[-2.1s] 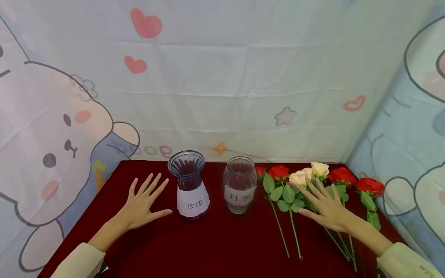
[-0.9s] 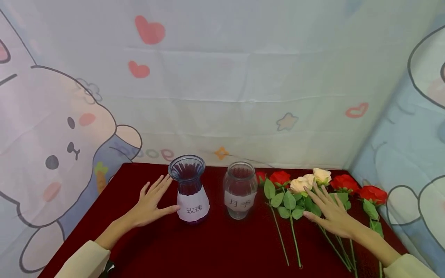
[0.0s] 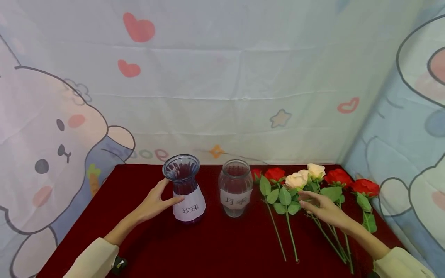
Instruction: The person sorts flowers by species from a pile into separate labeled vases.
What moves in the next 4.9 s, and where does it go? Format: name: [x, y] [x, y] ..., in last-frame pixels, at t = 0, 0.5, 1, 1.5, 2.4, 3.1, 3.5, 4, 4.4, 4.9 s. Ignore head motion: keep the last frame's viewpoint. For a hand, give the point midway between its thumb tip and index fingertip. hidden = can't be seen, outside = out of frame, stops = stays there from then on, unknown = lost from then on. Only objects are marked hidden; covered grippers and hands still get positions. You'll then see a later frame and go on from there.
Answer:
small red rose with dark leaves: [263, 194] [263, 194] [263, 194] [260, 192] [257, 190] [279, 154] [302, 135] [323, 131] [316, 129] [295, 117]
left hand: [180, 181] [184, 183] [187, 183] [187, 180] [176, 165] stops
right hand: [292, 194] [276, 194] [265, 197] [260, 205] [258, 200] [275, 176] [291, 156] [295, 146] [283, 141] [267, 134]

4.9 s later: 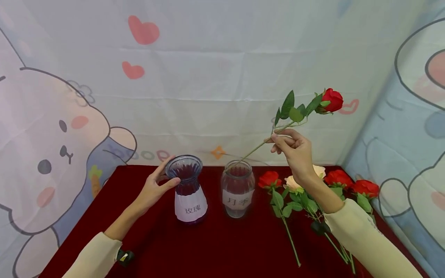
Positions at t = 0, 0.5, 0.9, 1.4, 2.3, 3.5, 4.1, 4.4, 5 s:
small red rose with dark leaves: [297, 118] [272, 121] [249, 127] [226, 141] [201, 162] [194, 163] stops
right hand: [269, 135] [245, 139] [226, 146] [206, 158] [195, 172] [245, 171] [270, 175] [273, 184] [269, 194]

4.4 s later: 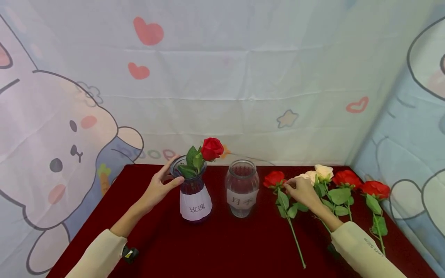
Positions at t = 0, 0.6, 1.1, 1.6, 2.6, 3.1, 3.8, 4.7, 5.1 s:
large red rose: [285, 206] [284, 205] [284, 205] [283, 202] [305, 172] [314, 164] [310, 149] [264, 143] [258, 143]
right hand: [278, 184] [274, 194] [277, 195] [276, 189] [308, 160] [317, 156] [313, 147] [276, 140] [269, 140]

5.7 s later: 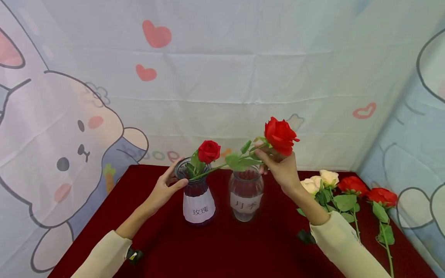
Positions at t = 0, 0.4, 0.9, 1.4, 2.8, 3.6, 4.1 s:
large red rose: [254, 152] [246, 152] [233, 148] [220, 156] [200, 173] stops
right hand: [253, 149] [242, 151] [229, 152] [217, 163] [209, 181] [266, 173] [313, 180]

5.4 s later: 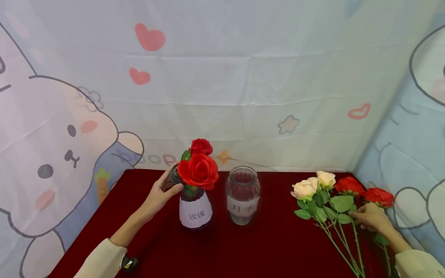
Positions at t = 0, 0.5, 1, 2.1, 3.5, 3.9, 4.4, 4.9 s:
large red rose: [353, 210] [357, 204] [361, 197] [377, 164] [327, 158] [313, 148] [294, 139] [277, 141]

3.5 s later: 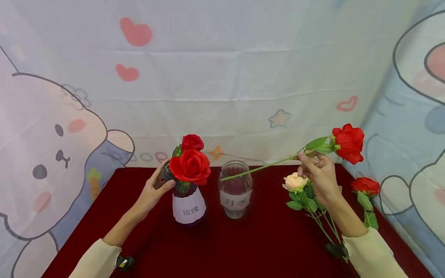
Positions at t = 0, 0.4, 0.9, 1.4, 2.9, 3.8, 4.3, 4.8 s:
large red rose: [314, 150] [300, 141] [281, 133] [263, 133] [233, 117] [209, 150] [204, 152] [201, 157]
right hand: [299, 150] [279, 143] [261, 140] [242, 143] [218, 136] [202, 164] [200, 167] [196, 164]

